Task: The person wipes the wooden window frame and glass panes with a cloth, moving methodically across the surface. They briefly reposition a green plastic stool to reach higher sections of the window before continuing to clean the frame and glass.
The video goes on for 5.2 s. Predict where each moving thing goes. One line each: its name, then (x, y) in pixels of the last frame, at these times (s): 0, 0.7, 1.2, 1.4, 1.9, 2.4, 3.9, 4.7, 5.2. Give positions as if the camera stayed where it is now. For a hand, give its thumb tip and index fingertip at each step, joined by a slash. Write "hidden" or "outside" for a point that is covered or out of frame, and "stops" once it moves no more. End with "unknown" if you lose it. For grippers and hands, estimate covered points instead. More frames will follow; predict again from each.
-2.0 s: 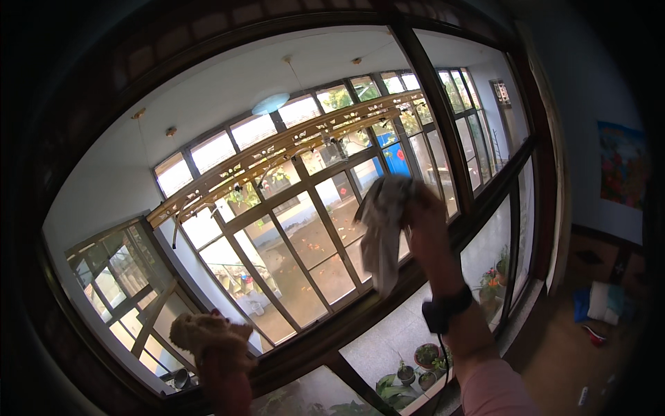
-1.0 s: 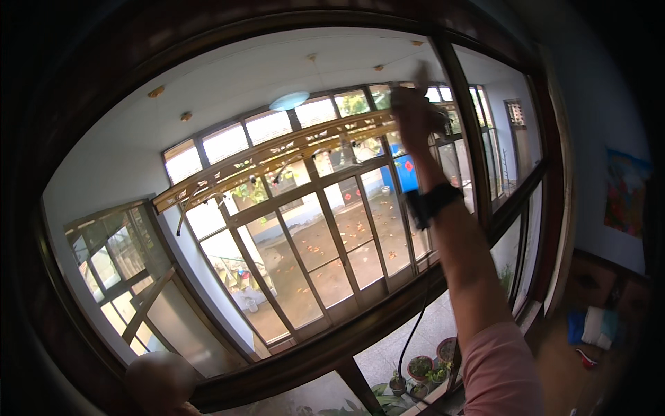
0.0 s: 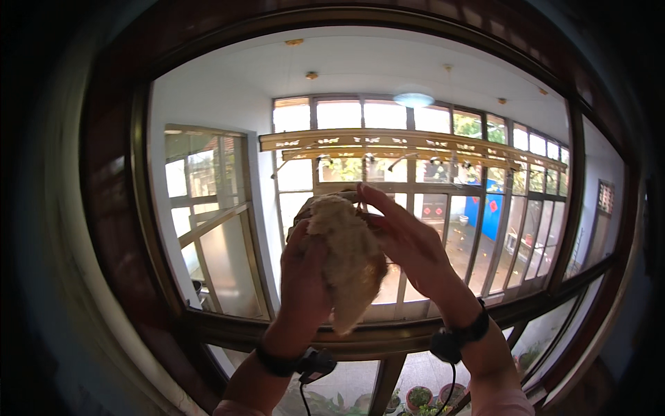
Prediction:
grey cloth: (324, 203) (204, 174) (404, 167) (249, 124) (353, 101) (156, 91) (163, 87) (158, 176) (159, 190)
beige knitted cloth: (348, 260) (513, 270) (496, 306) (522, 330) (504, 325) (508, 317) (491, 325) stops
left hand: (324, 239)/(329, 217) (234, 170)/(196, 151) (443, 199)/(451, 170) (286, 117)/(279, 98) (402, 139)/(405, 101) (171, 85)/(170, 83) (196, 80)/(193, 74) (182, 186)/(162, 160) (190, 198)/(171, 178)
right hand: (363, 258)/(354, 194) (516, 263)/(516, 241) (512, 294)/(512, 277) (527, 333)/(522, 314) (518, 311)/(499, 303) (514, 311)/(509, 310) (500, 316)/(497, 313) (501, 310)/(497, 307) (493, 324)/(495, 320)

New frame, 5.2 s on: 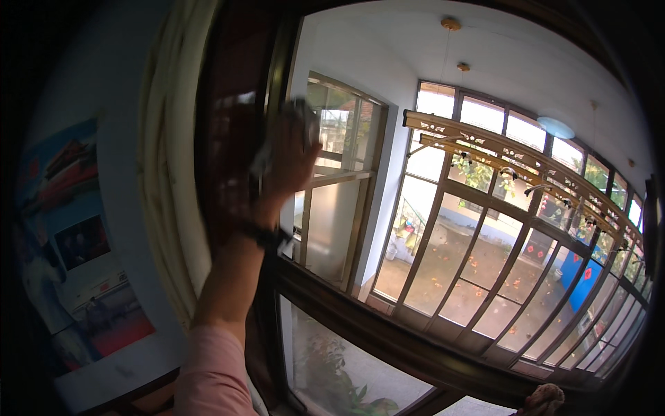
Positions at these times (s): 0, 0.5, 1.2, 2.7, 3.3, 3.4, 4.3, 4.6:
grey cloth: (291, 127) (416, 216) (372, 263) (417, 245) (474, 247) (460, 210) (482, 161) (297, 84)
beige knitted cloth: (543, 399) (540, 404) (537, 405) (536, 410) (532, 410) (531, 410) (535, 406) (539, 401)
left hand: (325, 146)/(308, 119) (419, 271)/(438, 225) (376, 299)/(379, 256) (406, 297)/(428, 258) (466, 308)/(490, 278) (453, 267)/(470, 233) (478, 226)/(504, 179) (336, 97)/(317, 74)
right hand: (543, 402)/(547, 399) (543, 400)/(544, 394) (542, 400)/(547, 395) (540, 413)/(532, 401) (546, 406)/(546, 392) (546, 406)/(546, 393) (543, 404)/(540, 391) (546, 399)/(543, 386)

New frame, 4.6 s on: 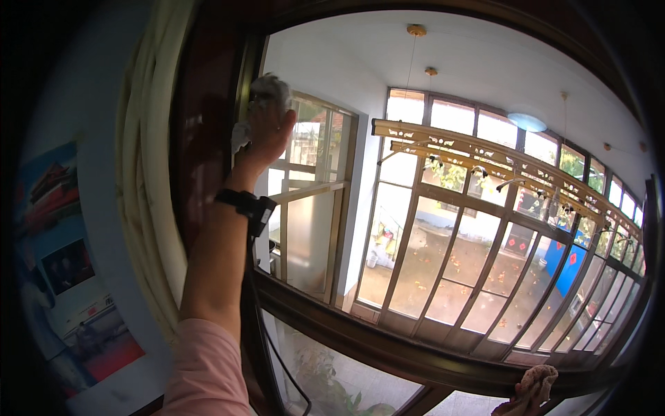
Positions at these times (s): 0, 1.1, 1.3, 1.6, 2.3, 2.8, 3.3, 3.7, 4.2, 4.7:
grey cloth: (265, 102) (279, 56) (250, 58) (260, 47) (578, 183) (472, 120) (507, 171) (585, 212) (518, 49) (601, 241)
beige knitted cloth: (534, 387) (536, 379) (537, 379) (537, 379) (528, 391) (515, 403) (513, 402) (510, 404) (521, 405) (521, 405)
left hand: (302, 113)/(283, 91) (311, 60)/(306, 46) (280, 52)/(273, 51) (301, 38)/(286, 35) (578, 240)/(584, 204) (488, 190)/(489, 128) (504, 195)/(523, 168) (567, 242)/(588, 224) (541, 81)/(518, 45) (586, 254)/(608, 239)
right hand: (540, 384)/(535, 371) (547, 379)/(543, 371) (547, 380)/(542, 374) (547, 381)/(540, 376) (544, 383)/(539, 373) (536, 396)/(526, 387) (530, 395)/(521, 385) (529, 397)/(520, 385) (546, 392)/(530, 382) (538, 397)/(530, 382)

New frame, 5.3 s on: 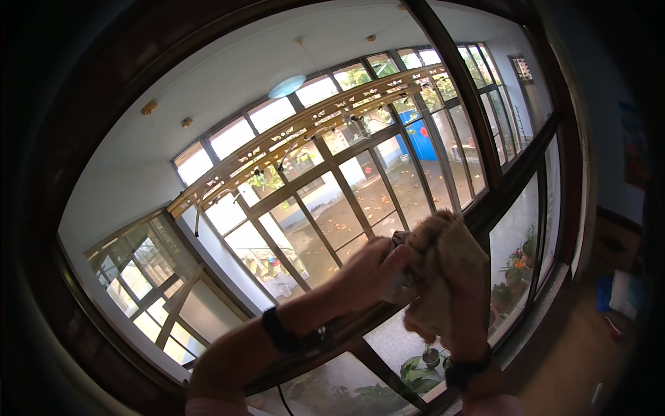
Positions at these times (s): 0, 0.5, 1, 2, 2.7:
grey cloth: (400, 272) (384, 254) (408, 225) (264, 129) (412, 67)
beige knitted cloth: (439, 272) (399, 332) (433, 298) (256, 308) (235, 327)
left hand: (403, 250)/(399, 256) (368, 247)/(380, 234) (431, 291)/(413, 237) (245, 288)/(231, 270) (293, 347)/(282, 330)
right hand: (437, 255)/(429, 241) (394, 264)/(403, 231) (397, 231)/(418, 214) (252, 177)/(240, 146) (424, 69)/(412, 54)

